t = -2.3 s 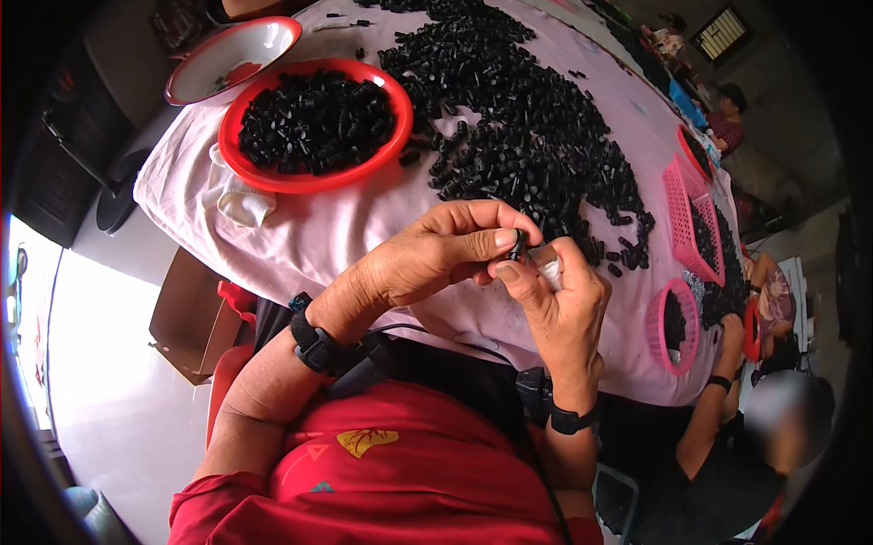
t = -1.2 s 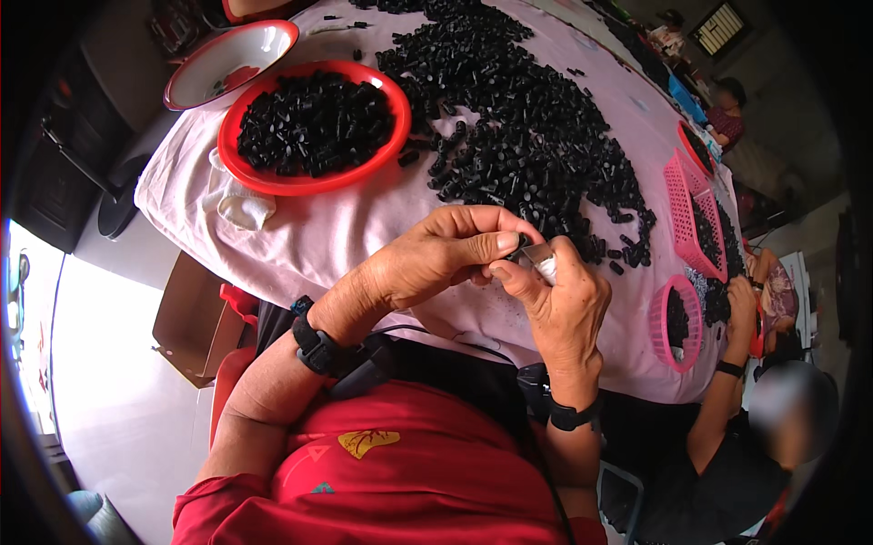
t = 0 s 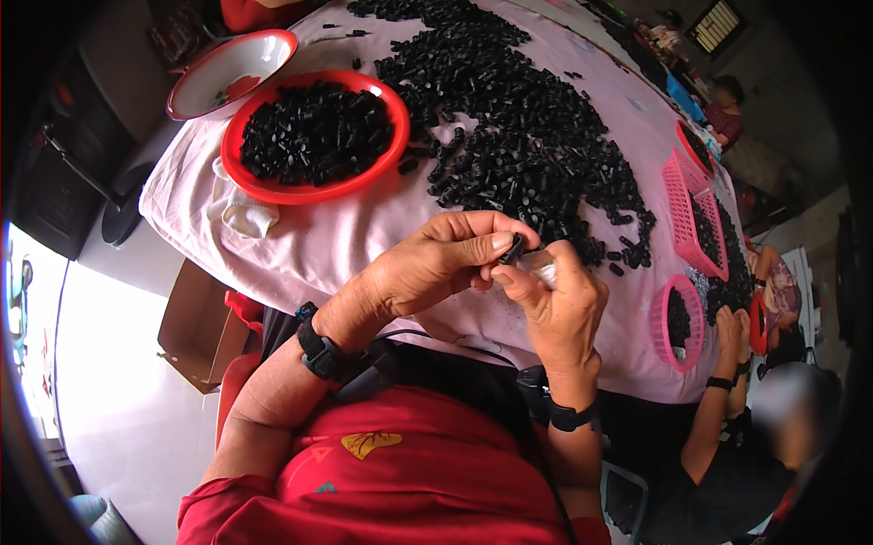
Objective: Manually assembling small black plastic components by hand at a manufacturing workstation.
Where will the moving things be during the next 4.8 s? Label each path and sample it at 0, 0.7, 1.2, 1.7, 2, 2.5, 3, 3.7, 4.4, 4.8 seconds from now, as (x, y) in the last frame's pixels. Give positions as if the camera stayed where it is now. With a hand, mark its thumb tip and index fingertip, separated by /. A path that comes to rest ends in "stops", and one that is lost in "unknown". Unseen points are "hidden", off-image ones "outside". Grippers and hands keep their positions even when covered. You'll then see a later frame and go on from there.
small metal blade with white-wrapped grip: (543, 268) (560, 272) (545, 265) (540, 266) (540, 264) (540, 262) (539, 261) (538, 266) (568, 267) (567, 272)
small black plastic component: (513, 249) (516, 231) (512, 248) (515, 253) (517, 250) (517, 249) (517, 248) (516, 249) (512, 259) (511, 260)
left hand: (509, 236)/(529, 238) (505, 226)/(523, 226) (506, 240)/(525, 247) (510, 241)/(524, 258) (511, 245)/(529, 250) (512, 243)/(534, 249) (513, 242)/(535, 243) stops
right hand: (490, 269)/(533, 268) (523, 250)/(535, 242) (494, 269)/(536, 260) (491, 273)/(539, 273) (492, 271)/(540, 271) (491, 269)/(540, 271) (492, 268)/(538, 270) (490, 272)/(536, 271) (530, 246)/(525, 241) (531, 247)/(521, 242)

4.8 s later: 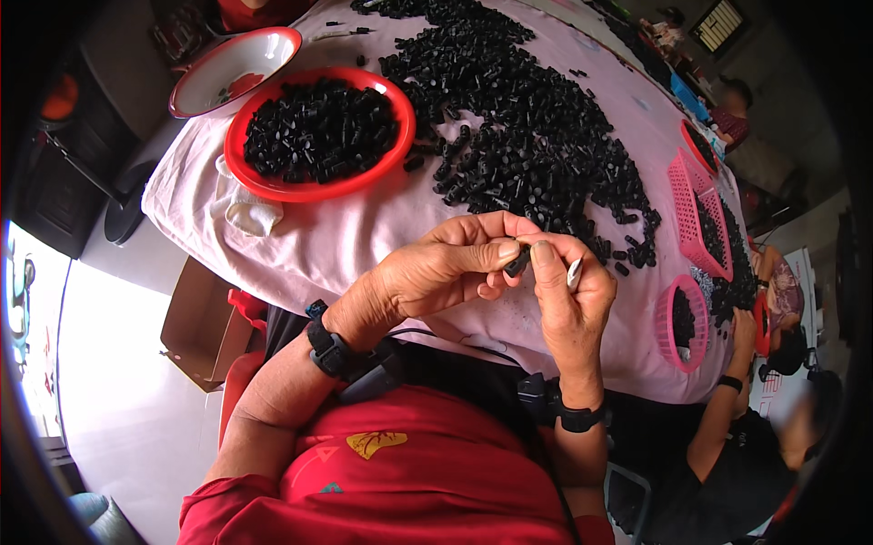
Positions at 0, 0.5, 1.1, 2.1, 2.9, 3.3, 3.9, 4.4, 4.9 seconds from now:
small metal blade with white-wrapped grip: (574, 272) (575, 277) (562, 271) (545, 264) (568, 251) (579, 245) (563, 262) (584, 265) (555, 262)
small black plastic component: (518, 260) (520, 260) (521, 247) (530, 244) hidden hidden hidden hidden hidden
small black plastic component: hidden hidden hidden hidden hidden hidden (513, 246) (521, 240) (531, 250)
left hand: (513, 245)/(536, 240) (517, 243)/(537, 238) (508, 233)/(532, 235) (516, 239)/(535, 232) (466, 178)/(477, 172) (487, 227)/(494, 216) (513, 217)/(529, 232) (511, 224)/(535, 229) (520, 237)/(540, 238)
right hand: (538, 247)/(528, 242) (534, 250)/(532, 237) (506, 269)/(550, 258) (501, 263)/(542, 271) (574, 230)/(564, 245) (559, 232)/(555, 241) (524, 251)/(524, 232) (542, 248)/(556, 239) (505, 266)/(547, 265)

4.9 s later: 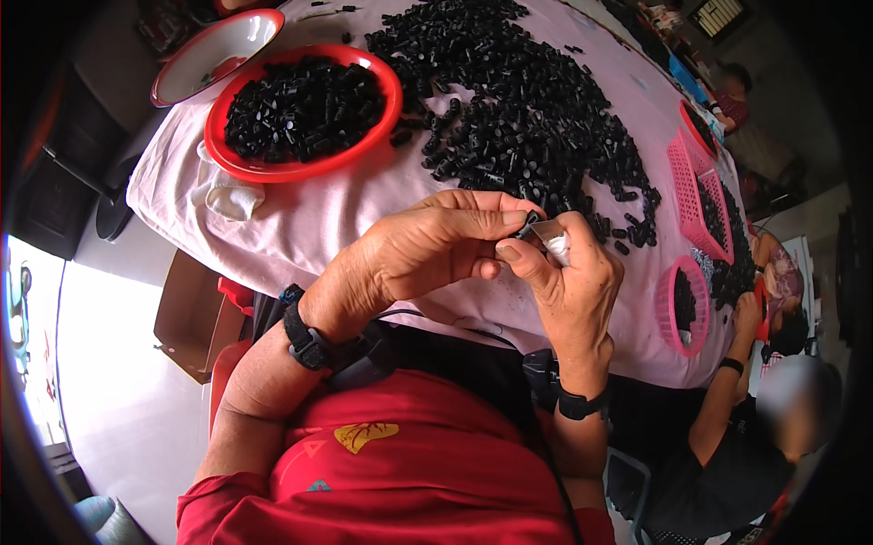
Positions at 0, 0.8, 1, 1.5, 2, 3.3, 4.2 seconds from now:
small metal blade with white-wrapped grip: (552, 240) (551, 241) (549, 242) (549, 241) (551, 242) (547, 242) (572, 250)
right hand: (498, 244)/(543, 243) (496, 248)/(548, 250) (495, 247)/(548, 249) (497, 247)/(548, 251) (497, 246)/(551, 252) (497, 244)/(547, 253) (532, 230)/(545, 215)

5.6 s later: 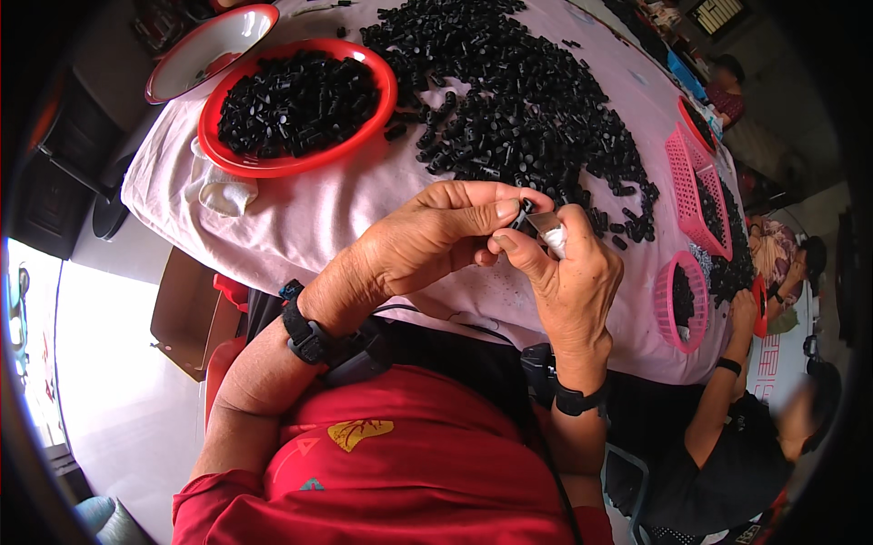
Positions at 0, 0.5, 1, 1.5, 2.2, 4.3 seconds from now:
small metal blade with white-wrapped grip: (550, 232) (548, 232) (546, 234) (544, 233) (540, 234) (557, 249)
left hand: (511, 206)/(541, 207) (513, 211)/(534, 217) (512, 215)/(538, 208) (506, 210)/(533, 209) (507, 218)/(531, 209) (504, 193)/(523, 191)
right hand: (493, 236)/(546, 237) (494, 236)/(544, 238) (490, 239)/(542, 240) (490, 237)/(541, 239) (490, 239)/(539, 241) (509, 228)/(530, 227)

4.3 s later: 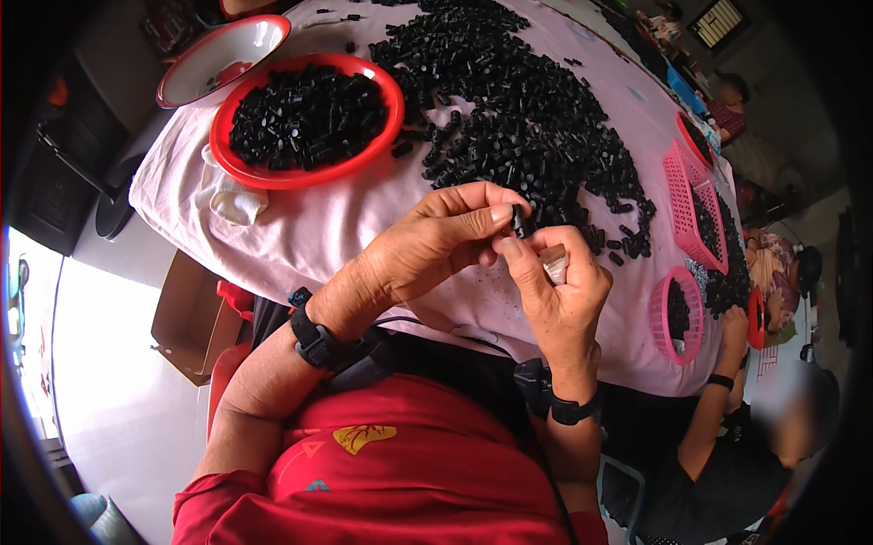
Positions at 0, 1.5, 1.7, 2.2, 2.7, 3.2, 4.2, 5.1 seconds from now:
small metal blade with white-wrapped grip: (554, 264) (532, 255) (540, 252) (536, 250) (529, 252) (554, 259) (546, 250) (537, 248)
left hand: (505, 211)/(523, 210) (513, 226)/(528, 230) (514, 229)/(533, 233) (509, 228)/(526, 230) (508, 222)/(525, 228) (510, 217)/(527, 220) (508, 219)/(527, 222) (511, 225)/(533, 227)
right hand: (509, 244)/(529, 244) (482, 260)/(532, 264) (486, 264)/(537, 263) (485, 257)/(535, 261) (481, 253)/(530, 259) (508, 245)/(534, 236) (504, 246)/(536, 246) (489, 252)/(531, 256)

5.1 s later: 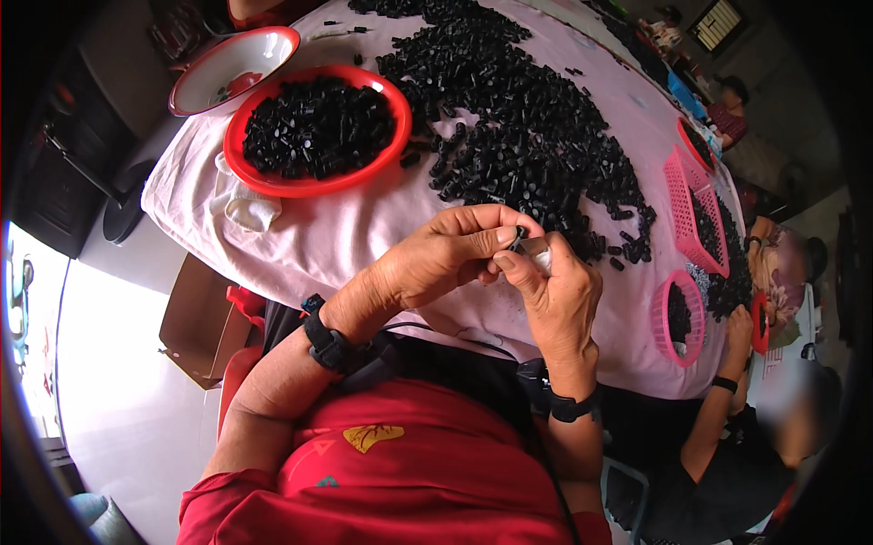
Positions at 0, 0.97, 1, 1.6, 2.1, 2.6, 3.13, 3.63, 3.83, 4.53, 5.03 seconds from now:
small metal blade with white-wrapped grip: (539, 253) (539, 255) (540, 255) (560, 259) (571, 258) (541, 254) (539, 254) stops
right hand: (494, 257)/(534, 261) (495, 257)/(533, 260) (495, 257)/(533, 261) (519, 246)/(539, 247) (537, 235)/(541, 236) (496, 254)/(530, 253) stops

